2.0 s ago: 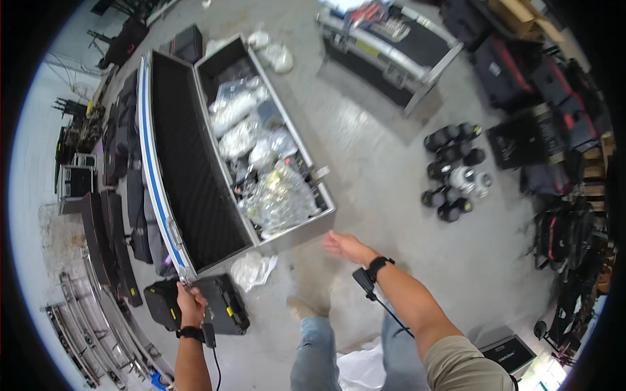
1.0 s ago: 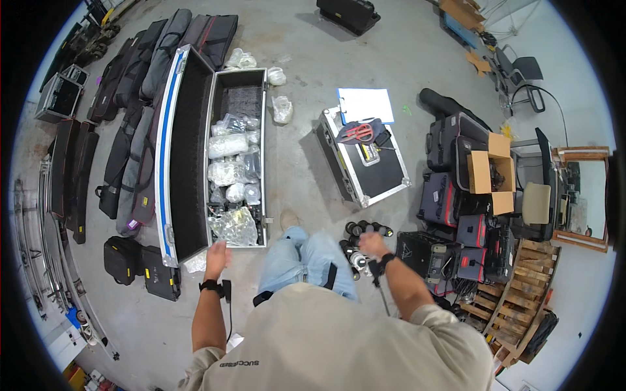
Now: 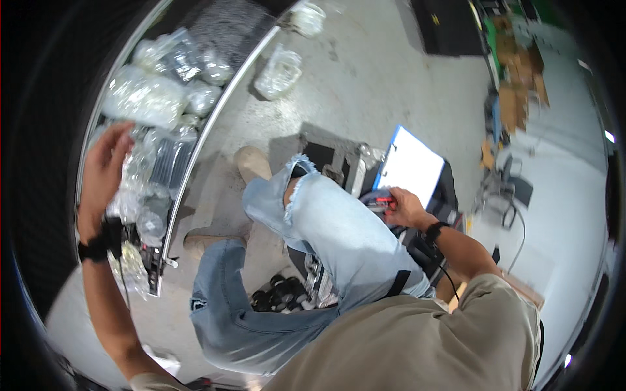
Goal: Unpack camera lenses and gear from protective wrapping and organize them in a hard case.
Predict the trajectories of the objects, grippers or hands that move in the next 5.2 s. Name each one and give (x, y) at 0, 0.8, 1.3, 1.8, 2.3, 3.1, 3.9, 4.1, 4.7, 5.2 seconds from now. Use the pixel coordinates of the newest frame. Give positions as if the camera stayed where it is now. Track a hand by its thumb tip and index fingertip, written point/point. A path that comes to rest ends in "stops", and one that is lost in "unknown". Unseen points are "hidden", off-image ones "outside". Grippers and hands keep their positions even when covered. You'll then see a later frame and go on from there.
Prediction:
blue clipboard with paper: (411, 168) (411, 168) (411, 168) (400, 83) (342, 111) (344, 107) (351, 120) stops
red-handled scissors: (385, 204) (452, 188) (422, 149) (417, 56) (338, 92) (331, 103) (327, 119) (327, 119) (327, 119) hidden
dark gray cloth: (378, 200) (418, 170) (395, 130) (401, 35) (324, 87) (321, 88) (313, 87) (311, 91) stops
red utility knife: hidden hidden hidden hidden hidden (330, 86) (317, 85) (321, 90) stops
black part in clear zip bag: (171, 161) (171, 161) (171, 161) (171, 161) (171, 161) (171, 161) (167, 157) (163, 161) (162, 180) (214, 212)
black part in clear zip bag: (179, 55) (179, 55) (179, 55) (179, 55) (179, 55) (179, 55) (179, 55) (179, 55) (219, 102) (212, 191)
left hand: (126, 140)/(131, 130) (220, 302)/(206, 291) (198, 254)/(192, 248) (179, 219)/(173, 219) (159, 206)/(135, 211) (168, 214)/(137, 215) (184, 155)/(160, 136) (182, 162)/(161, 146) (171, 170)/(148, 180) (207, 193)/(174, 194)
right hand: (387, 217)/(391, 200) (429, 160)/(427, 156) (402, 132)/(404, 127) (402, 42)/(408, 43) (334, 90)/(340, 81) (326, 108)/(336, 103) (315, 103)/(317, 99) (224, 65)/(225, 58) (220, 109)/(205, 98) (230, 169)/(225, 151)

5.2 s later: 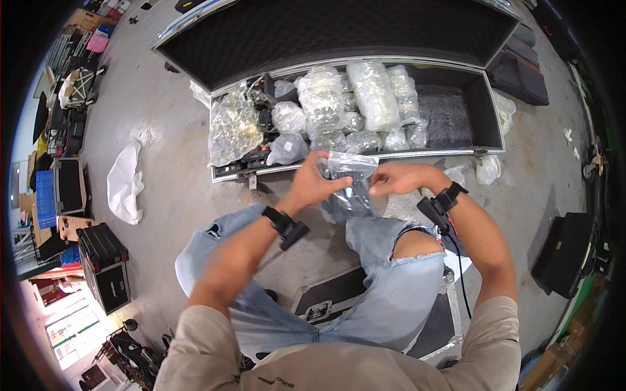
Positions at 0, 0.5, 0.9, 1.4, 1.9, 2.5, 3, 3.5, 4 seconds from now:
black part in clear zip bag: (338, 191) (185, 183) (235, 229) (224, 226) stops
black part in clear zip bag: (352, 182) (191, 184) (237, 230) (239, 224) stops
white telephoto lens: (288, 149) (288, 149) (288, 149) (288, 148) (291, 147) (295, 146) (296, 141) (262, 168) (271, 208)
translucent plastic wrapping: (288, 149) (288, 149) (288, 149) (288, 148) (291, 147) (295, 146) (296, 141) (262, 168) (271, 208)
left hand: (347, 179)/(327, 154) (187, 177)/(170, 168) (239, 234)/(228, 223) (199, 195)/(191, 186) (198, 207)/(195, 174) (274, 173)/(282, 159) (273, 173)/(282, 160) (253, 171)/(293, 179) (289, 204)/(271, 174)
right hand: (373, 188)/(378, 179) (411, 148)/(420, 146) (330, 152)/(325, 130) (304, 158)/(294, 136) (300, 153)/(296, 137) (304, 152)/(300, 133) (306, 146)/(299, 127) (269, 167)/(279, 123) (249, 183)/(280, 175)

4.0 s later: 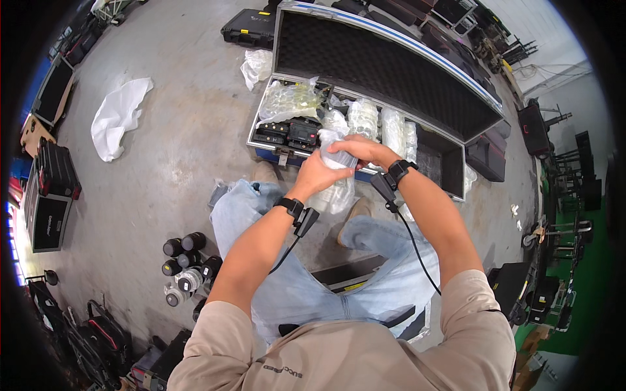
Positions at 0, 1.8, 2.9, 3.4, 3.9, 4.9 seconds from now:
red-handled scissors: hidden (404, 264) (446, 245) (450, 295) (428, 304) (429, 274)
white telephoto lens: (335, 174) (307, 221) (377, 208) (402, 242) (402, 237) (394, 232)
translucent plastic wrapping: (335, 174) (307, 221) (377, 208) (402, 242) (402, 237) (394, 232)
left hand: (351, 175)/(332, 153) (309, 191)/(305, 186) (374, 184)/(361, 176) (419, 225)/(402, 191) (414, 229)/(394, 179) (405, 212)/(392, 170)
right hand: (329, 148)/(338, 157) (420, 266)/(420, 269) (434, 253)/(435, 250) (456, 296)/(416, 308) (434, 299)/(397, 317) (423, 264)/(397, 283)

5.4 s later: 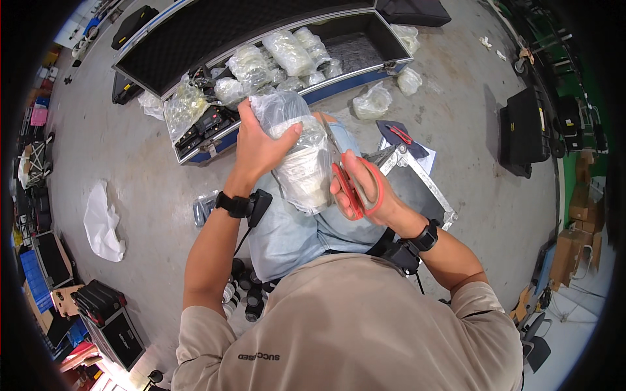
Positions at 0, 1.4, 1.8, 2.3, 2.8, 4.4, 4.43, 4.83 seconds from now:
red-handled scissors: (347, 171) (400, 201) (398, 197) (396, 191) stops
white telephoto lens: (295, 152) (302, 162) (301, 170) (307, 201) (284, 217) (301, 225) stops
translucent plastic wrapping: (295, 152) (302, 162) (301, 170) (300, 184) (294, 189) (315, 171) (316, 171) (325, 185)
left hand: (300, 127)/(258, 98) (297, 156)/(322, 151) (303, 190)/(308, 177) (302, 239)/(306, 225) (266, 246)/(242, 235) (285, 245)/(273, 241) (288, 246)/(277, 241) (282, 251)/(277, 246)
right hand: (351, 149)/(337, 193) (395, 198)/(401, 192) (336, 210)/(328, 184) (341, 239)/(351, 224) (373, 221)/(387, 214) (322, 134)/(324, 131) (326, 133)/(328, 131) (336, 143)/(353, 148)

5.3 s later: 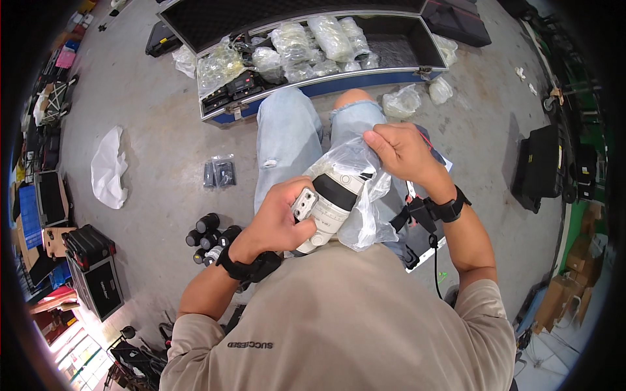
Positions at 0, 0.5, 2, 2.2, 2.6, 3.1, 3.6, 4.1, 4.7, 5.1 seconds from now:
white telephoto lens: (333, 198) (317, 181) (354, 163) (336, 158) (292, 168) (229, 151) (178, 114) (199, 152) (217, 212) (218, 228)
translucent plastic wrapping: (362, 176) (348, 158) (364, 171) (356, 168) (328, 156) (351, 165) (489, 119) (484, 119) (478, 119) (478, 119)
left hand: (311, 219)/(314, 207) (297, 192)/(292, 187) (328, 173)/(320, 174) (299, 146)/(303, 152) (257, 161)/(257, 141) (154, 160)/(184, 124) (131, 134)/(147, 142) (186, 142)/(198, 145) (221, 214)/(228, 212) (227, 231)/(230, 229)
right hand: (365, 136)/(383, 146) (371, 142)/(377, 132) (397, 172)/(397, 167) (395, 171)/(395, 163) (382, 161)/(393, 145) (409, 144)/(420, 153) (513, 115)/(517, 120) (446, 106)/(445, 96) (460, 102)/(462, 100) (436, 123)/(439, 124)

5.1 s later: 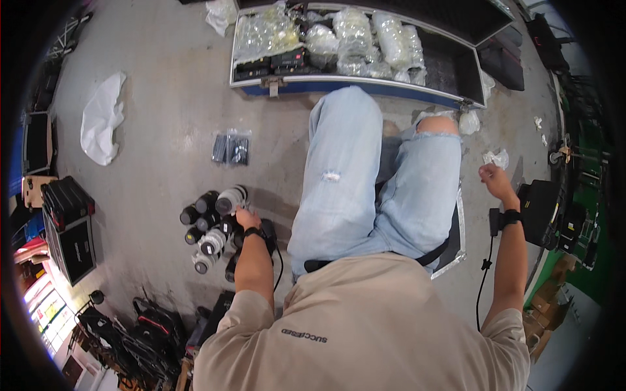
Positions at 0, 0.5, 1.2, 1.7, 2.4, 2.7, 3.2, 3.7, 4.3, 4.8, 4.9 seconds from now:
red-handled scissors: (445, 238) (445, 238) (445, 238) (434, 232) (505, 149) (485, 146) (471, 197) (463, 219) (460, 226) (452, 207) (450, 204)
white telephoto lens: (231, 200) (251, 195) stops
long lens in taped plastic wrap: (353, 34) (353, 34) (344, 21) (344, 23) (382, 94) (392, 113) (402, 120) (397, 115) (403, 118) (422, 130) (420, 129)
left hand: (238, 205)/(241, 203) (268, 67)/(274, 73) (365, 37)/(330, 27) (357, 8)/(355, 16) (386, 103)/(387, 101) (390, 117)/(396, 117) (397, 127)/(400, 122) (390, 120)/(397, 116) (408, 139)/(400, 119) (429, 180)/(428, 140) (424, 179)/(423, 138)
right hand: (481, 169)/(481, 170) (508, 72)/(499, 70) (480, 192)/(476, 196) (422, 248)/(432, 245) (504, 153)/(481, 131) (484, 137)/(460, 141) (483, 187)/(446, 202) (477, 211)/(434, 233) (465, 219)/(437, 244) (450, 210)/(429, 217) (445, 207)/(427, 217)

